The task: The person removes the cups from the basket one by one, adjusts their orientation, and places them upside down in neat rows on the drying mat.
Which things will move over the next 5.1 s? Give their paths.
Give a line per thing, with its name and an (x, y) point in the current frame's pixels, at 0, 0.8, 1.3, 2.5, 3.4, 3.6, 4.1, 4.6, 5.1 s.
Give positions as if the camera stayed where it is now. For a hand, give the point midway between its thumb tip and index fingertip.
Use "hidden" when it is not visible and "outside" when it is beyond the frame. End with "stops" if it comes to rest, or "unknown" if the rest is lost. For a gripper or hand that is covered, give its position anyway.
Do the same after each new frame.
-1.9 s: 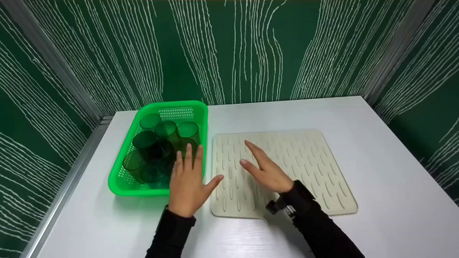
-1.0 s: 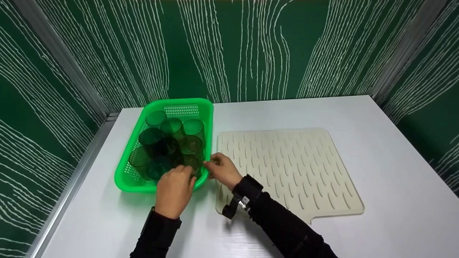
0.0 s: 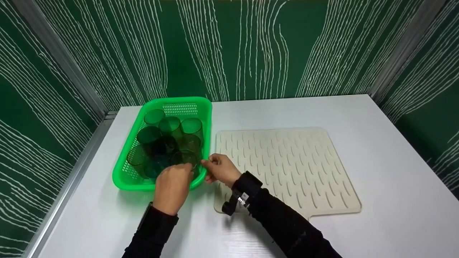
pink translucent cup: (186, 162) (208, 142) (239, 157) (254, 128) (236, 135) stops
left hand: (201, 172) (221, 151) (246, 161) (246, 180) (241, 194) unknown
right hand: (214, 163) (235, 143) (260, 140) (266, 111) (235, 124) (234, 124) (235, 124) (231, 119) (225, 129)

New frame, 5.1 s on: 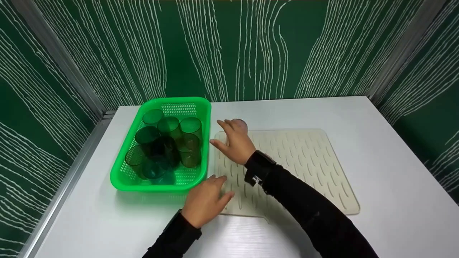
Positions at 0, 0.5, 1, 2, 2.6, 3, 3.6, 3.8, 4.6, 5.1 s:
teal translucent cup: (158, 171) (158, 171) (158, 168) (159, 168) (170, 153) (203, 151) (226, 155) (229, 152) (273, 119) (273, 128)
left hand: (238, 184) (196, 167) (178, 170) (175, 171) (183, 162) (205, 160) (225, 164) (228, 165) (238, 190) (234, 196)
right hand: (224, 130) (213, 151) (215, 165) (214, 166) (216, 163) (231, 137) (245, 138) (249, 135) (287, 105) (280, 116)

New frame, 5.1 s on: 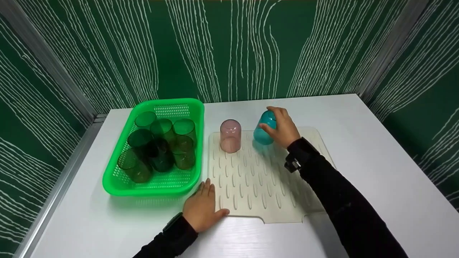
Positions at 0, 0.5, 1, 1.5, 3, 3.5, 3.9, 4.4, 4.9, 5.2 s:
teal translucent cup: (267, 128) (271, 134) stops
amber translucent cup: (134, 166) (134, 166) (134, 166) (134, 166) (134, 166) (133, 166) (135, 166) (133, 164) (126, 148) (158, 144)
right hand: (273, 115) (276, 122) (274, 124) (275, 123) (207, 162) (205, 168) (207, 169) (208, 170) (208, 168) (213, 148)

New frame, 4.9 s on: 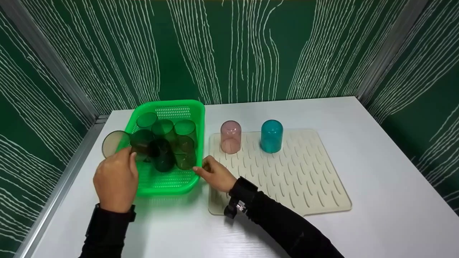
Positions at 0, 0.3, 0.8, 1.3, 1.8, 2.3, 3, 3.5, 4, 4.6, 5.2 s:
amber translucent cup: (129, 146) (160, 143) (205, 150) (223, 153) (264, 137) (302, 122) (309, 134) stops
left hand: (144, 151) (173, 151) (207, 157) (227, 163) (247, 182) (234, 193) (231, 195) (231, 195) (231, 195) (231, 194) (232, 184)
right hand: (208, 168) (213, 148) (229, 135) (241, 139) (277, 123) (315, 108) (315, 120) (312, 123) (311, 121) (307, 108) (255, 122)

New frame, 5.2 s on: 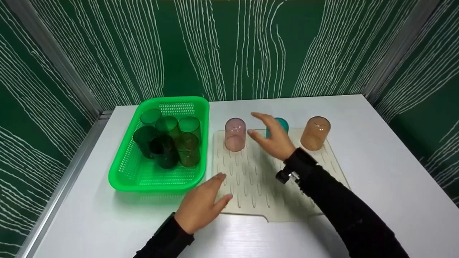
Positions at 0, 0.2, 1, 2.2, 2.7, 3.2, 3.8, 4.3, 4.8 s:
smoky black cup: (164, 152) (164, 152) (164, 150) (159, 153) (159, 141) (196, 141) (224, 154) (236, 147) (240, 140)
left hand: (237, 183) (220, 166) (178, 152) (171, 158) (175, 149) (201, 155) (223, 165) (233, 167) (236, 185)
right hand: (261, 120) (244, 133) (211, 163) (211, 164) (212, 165) (231, 136) (242, 138) (252, 132) (250, 126)

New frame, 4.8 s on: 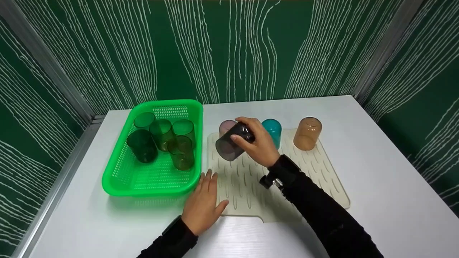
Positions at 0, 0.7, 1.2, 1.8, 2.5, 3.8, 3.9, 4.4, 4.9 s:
smoky black cup: (235, 141) (233, 155) (231, 160) stops
left hand: (231, 186) (227, 199) (227, 198) (227, 198) (231, 196) (191, 157) (190, 157) (185, 156) (185, 153)
right hand: (244, 127) (233, 145) (230, 151) (228, 149) (223, 143) (206, 168) stops

